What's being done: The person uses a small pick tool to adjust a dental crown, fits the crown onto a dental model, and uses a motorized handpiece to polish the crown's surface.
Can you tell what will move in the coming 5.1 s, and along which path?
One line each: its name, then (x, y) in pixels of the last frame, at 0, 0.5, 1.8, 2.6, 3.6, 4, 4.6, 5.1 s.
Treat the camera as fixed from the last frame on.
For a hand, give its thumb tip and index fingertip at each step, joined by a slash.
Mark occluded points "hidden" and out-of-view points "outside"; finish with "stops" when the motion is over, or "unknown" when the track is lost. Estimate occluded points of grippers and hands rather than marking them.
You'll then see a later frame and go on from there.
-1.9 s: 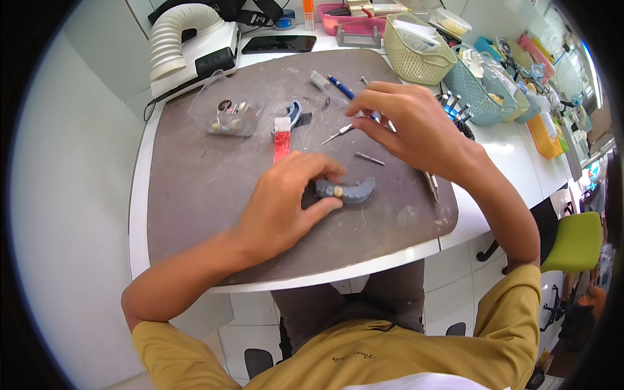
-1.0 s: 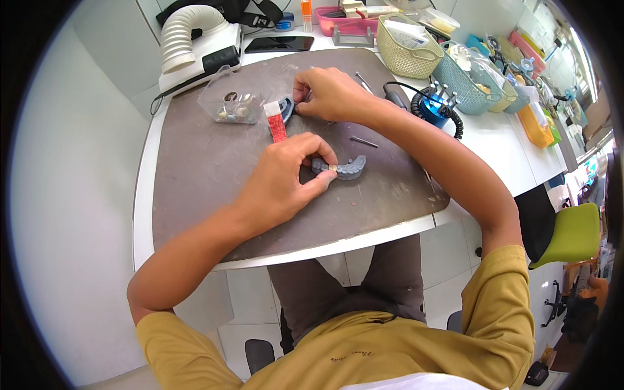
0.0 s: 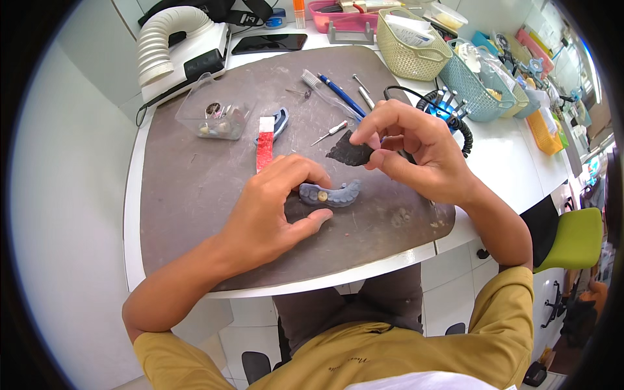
black articulating paper piece: (350, 150) (348, 157) (343, 201) (337, 188) (345, 163) (353, 160) (350, 145) (347, 171)
small black paper scrap: hidden hidden hidden (324, 189) (297, 162) (211, 95) (218, 101) (226, 108)
left hand: (319, 213)/(321, 187) (316, 207)/(318, 186) (316, 187)/(314, 189) (317, 190)/(313, 186) (282, 153)/(277, 151) (198, 92)/(198, 94) (198, 92)/(195, 84) (310, 201)/(321, 170)
right hand: (376, 153)/(354, 140) (377, 169)/(351, 160) (368, 188)/(348, 187) (341, 192)/(335, 167) (346, 150)/(349, 146) (360, 146)/(353, 145) (373, 144)/(347, 134) (366, 166)/(349, 160)

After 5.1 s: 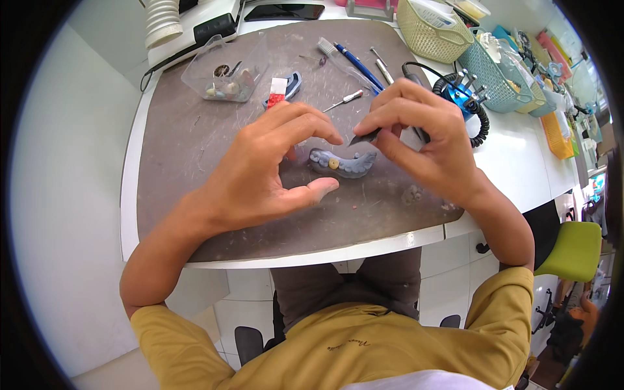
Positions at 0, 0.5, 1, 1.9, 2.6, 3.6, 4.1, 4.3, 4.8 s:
gray-blue dental arch model: (342, 165) (335, 164) stops
black articulating paper piece: (364, 137) (352, 166) (348, 166) (348, 167) (347, 168) (348, 169) (345, 168) stops
left hand: (319, 169)/(333, 137) (322, 173)/(330, 154) stops
right hand: (382, 137)/(364, 128) (375, 164)/(365, 161) (371, 164)/(361, 160) (371, 168)/(359, 162) (373, 169)/(362, 160) (375, 164)/(368, 158) (370, 167)/(369, 162) (369, 166)/(365, 159) (366, 164)/(355, 143)

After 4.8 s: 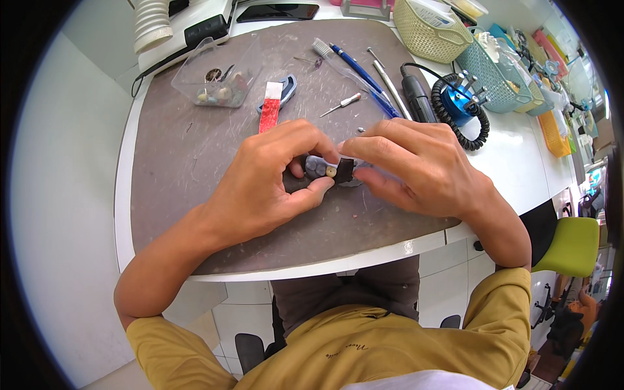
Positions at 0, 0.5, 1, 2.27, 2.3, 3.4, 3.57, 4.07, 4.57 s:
gray-blue dental arch model: (331, 172) (327, 169) (327, 169) (332, 173) (332, 173) (334, 172) (335, 173) (320, 160) (321, 171)
black articulating paper piece: (344, 171) (342, 176) (343, 176) (343, 176) (343, 176) (345, 174) (347, 172) (360, 167) (354, 149)
left hand: (319, 180)/(328, 161) (319, 178)/(326, 161) (318, 179)/(324, 163) (320, 179)/(326, 163) (320, 179)/(326, 163) (322, 178)/(330, 163) (322, 178)/(330, 163) (301, 163)/(323, 127) (303, 172)/(319, 148)
right hand: (365, 171)/(353, 151) (366, 172)/(345, 159) (366, 173)/(342, 158) (360, 171)/(351, 162) (360, 171)/(351, 162) (359, 170)/(355, 160) (359, 168)/(355, 158) (375, 163)/(362, 156) (379, 143)/(368, 137)

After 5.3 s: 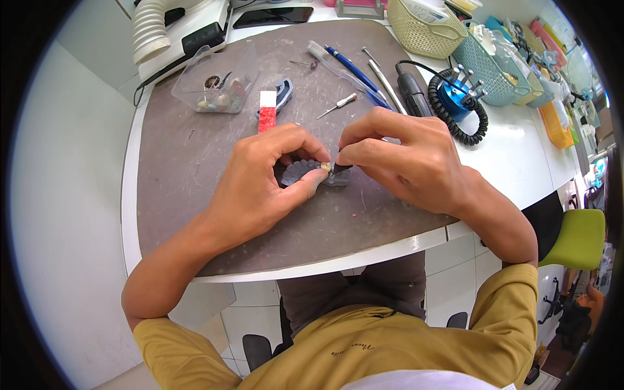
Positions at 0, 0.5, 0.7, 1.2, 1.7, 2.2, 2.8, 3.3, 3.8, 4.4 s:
right hand: (363, 159)/(351, 155) (363, 157)/(354, 154) (361, 159)/(354, 157) (357, 161)/(344, 158) (354, 167)/(336, 141) (352, 171)/(337, 153) (353, 166)/(339, 157) (352, 162)/(345, 157) (349, 173)/(337, 146) (355, 170)/(339, 154)

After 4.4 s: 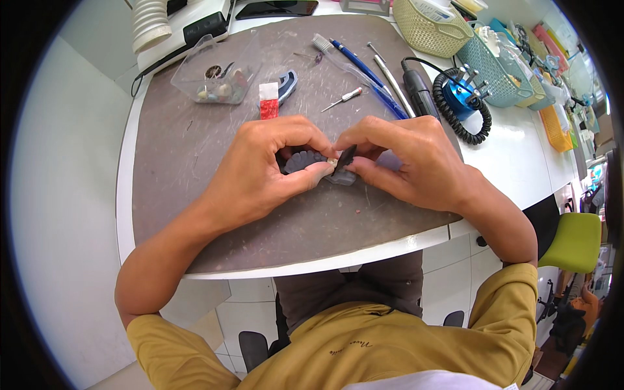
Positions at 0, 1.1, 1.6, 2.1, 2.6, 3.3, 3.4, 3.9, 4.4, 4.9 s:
small ivory dental crown: (332, 163) (331, 163) (332, 163) (332, 163) (331, 162) (322, 159) (321, 157) (323, 154) (324, 157) (327, 159)
black articulating paper piece: (345, 158) (343, 157) (344, 159) (343, 157) (343, 156) (356, 126) stops
black motorized dental handpiece: (419, 96) (419, 96) (419, 96) (419, 96) (419, 96) (419, 96) (419, 96) (449, 107) (542, 240) (524, 305)
thin metal dental bur: hidden hidden hidden hidden hidden (449, 190) (449, 190) (464, 196) (528, 324) (585, 281)
left hand: (322, 171)/(325, 160) (321, 171)/(324, 160) (323, 172)/(324, 158) (324, 172)/(325, 158) (322, 173)/(325, 159) (317, 168)/(317, 157) (316, 164)/(315, 153) (313, 161)/(315, 145) (408, 216)/(456, 172) (481, 329)/(493, 298)

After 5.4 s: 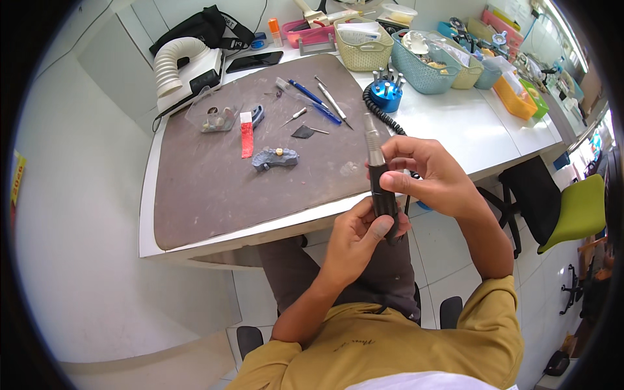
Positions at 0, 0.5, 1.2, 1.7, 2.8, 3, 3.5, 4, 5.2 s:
black motorized dental handpiece: (381, 185) (360, 189) (359, 194) (361, 195) (362, 196) (362, 196) (361, 194) (358, 190) (383, 257)
thin metal dental bur: (367, 107) (316, 131) hidden hidden hidden hidden (315, 120) stops
metal polishing bur: (319, 131) (316, 129) (313, 127) (319, 129) (315, 136) (315, 135) (316, 136) (311, 135) (361, 336)
left hand: (392, 217)/(399, 204) (378, 207)/(384, 201) (381, 214)/(382, 204) (380, 213)/(382, 204) (381, 215)/(383, 205) (381, 214)/(383, 205) (378, 211)/(381, 204) (379, 209)/(381, 199) (387, 228)/(396, 206)
right hand: (379, 179)/(375, 163) (316, 126)/(326, 135) (323, 126)/(322, 120) (315, 117)/(308, 112) (310, 131)/(309, 131) (313, 132)/(310, 132) (318, 122)/(310, 117) (337, 197)/(377, 180) (398, 302)/(356, 296)

